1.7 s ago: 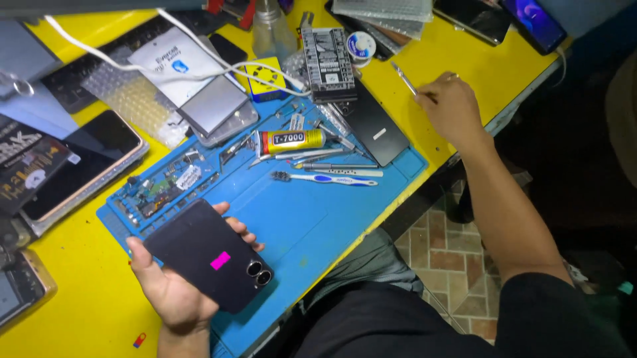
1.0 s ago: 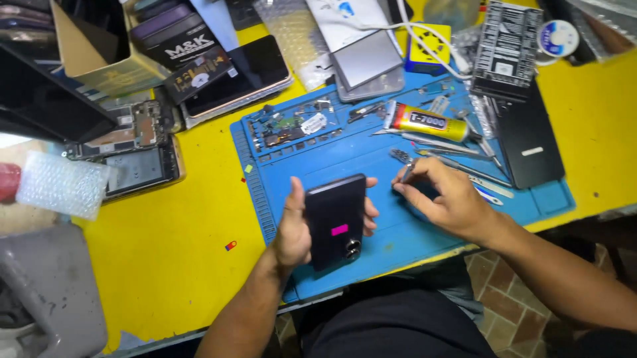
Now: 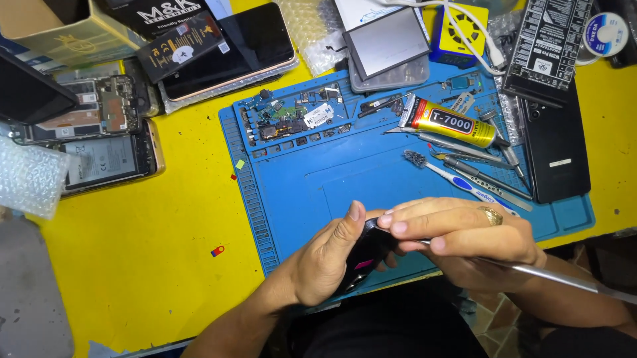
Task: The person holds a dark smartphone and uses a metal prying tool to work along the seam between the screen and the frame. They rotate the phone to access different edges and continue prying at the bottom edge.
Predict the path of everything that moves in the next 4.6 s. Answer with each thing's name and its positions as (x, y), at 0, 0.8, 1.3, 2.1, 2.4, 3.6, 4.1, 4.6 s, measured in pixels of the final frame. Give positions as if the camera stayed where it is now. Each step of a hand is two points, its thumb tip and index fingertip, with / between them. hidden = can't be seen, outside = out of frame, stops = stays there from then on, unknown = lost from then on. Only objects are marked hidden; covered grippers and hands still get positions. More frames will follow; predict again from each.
dark smartphone with pink sticker: (366, 255) (368, 249) (370, 247) (378, 243) (365, 237) (317, 214) (323, 216) (327, 214)
double-ended metal prying tool: (523, 268) (518, 278) (507, 225) (474, 155) (477, 149) (475, 230) (481, 265) (478, 249)
left hand: (356, 204)/(411, 240) (356, 200)/(411, 238) (359, 198)/(408, 234) (371, 195)/(402, 251) (392, 216)/(394, 236) (368, 218)/(383, 209) (370, 217)/(380, 224) (375, 220)/(387, 227)
right hand: (409, 257)/(434, 249) (418, 253)/(436, 248) (411, 236)/(421, 221) (398, 217)/(400, 208) (402, 211)/(414, 200) (406, 233)/(413, 228) (412, 245)/(411, 238) (411, 243)/(413, 237)

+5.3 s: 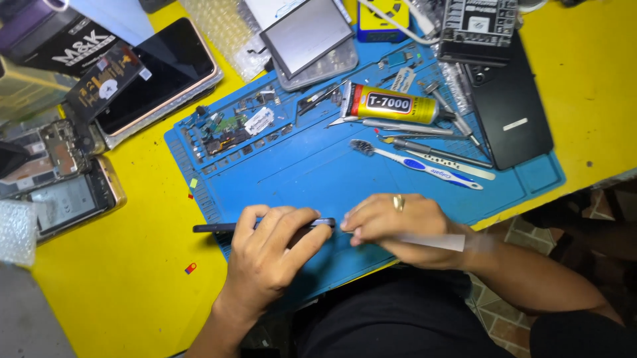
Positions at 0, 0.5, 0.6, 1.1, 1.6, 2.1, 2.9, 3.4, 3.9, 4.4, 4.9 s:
double-ended metal prying tool: (418, 240) (341, 181) stops
thin metal razor blade: (403, 80) (403, 80) (402, 86) (394, 125) (384, 173) (356, 220) (359, 218) (358, 223) (344, 225) stops
right hand: (362, 240)/(354, 230) (378, 136)/(366, 128) (401, 91)/(376, 83) (409, 85)/(408, 81) (392, 184)/(383, 179) (362, 233)/(357, 223) (361, 224)/(366, 212) (357, 233)/(355, 220) (347, 230)/(344, 216) stops

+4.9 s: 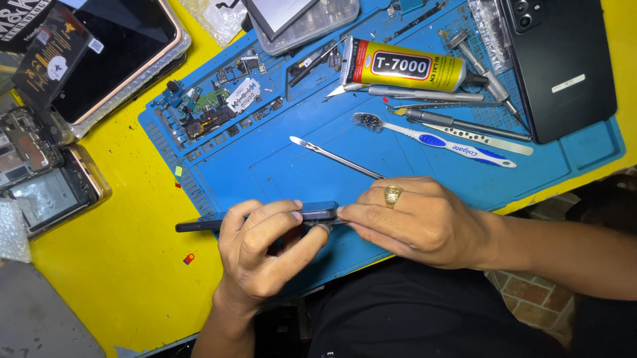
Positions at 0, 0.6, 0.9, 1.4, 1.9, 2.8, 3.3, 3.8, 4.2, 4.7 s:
thin metal razor blade: (341, 221) (346, 217) (344, 217) (343, 218) (344, 216) (342, 215) (342, 215) (341, 223) (350, 220) (360, 215)
left hand: (309, 210)/(325, 231) (311, 209)/(323, 232) (311, 210)/(324, 233) (312, 212)/(325, 234) (313, 213)/(323, 236) (313, 212)/(322, 236) (313, 214)/(323, 238) (308, 212)/(325, 229) (303, 217)/(329, 215) (317, 219)/(326, 225)
right hand: (347, 227)/(343, 211) (352, 223)/(346, 207) (350, 221)/(345, 207) (347, 223)/(345, 208) (348, 222)/(346, 206) (344, 220)/(342, 206) (346, 219)/(344, 204) (346, 225)/(343, 213) (352, 227)/(342, 213) (363, 222)/(359, 204)

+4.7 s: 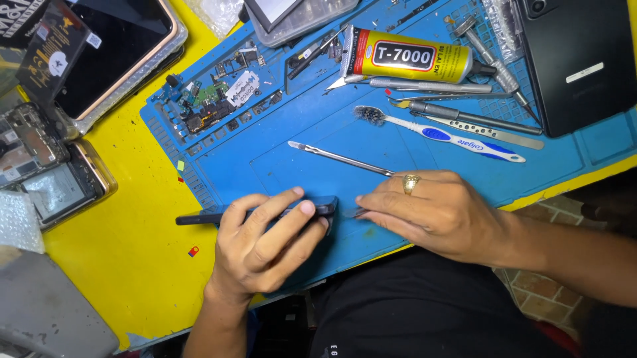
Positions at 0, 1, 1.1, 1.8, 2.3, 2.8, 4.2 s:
thin metal razor blade: (358, 212) (343, 208) (344, 208) (342, 208) (341, 209) (341, 207) (349, 206)
right hand: (362, 219)/(358, 200) (353, 211)/(348, 203) (355, 211)/(348, 201) (350, 210)/(348, 205) (347, 209)/(364, 216) (348, 211)/(367, 218) (363, 213)/(361, 202)

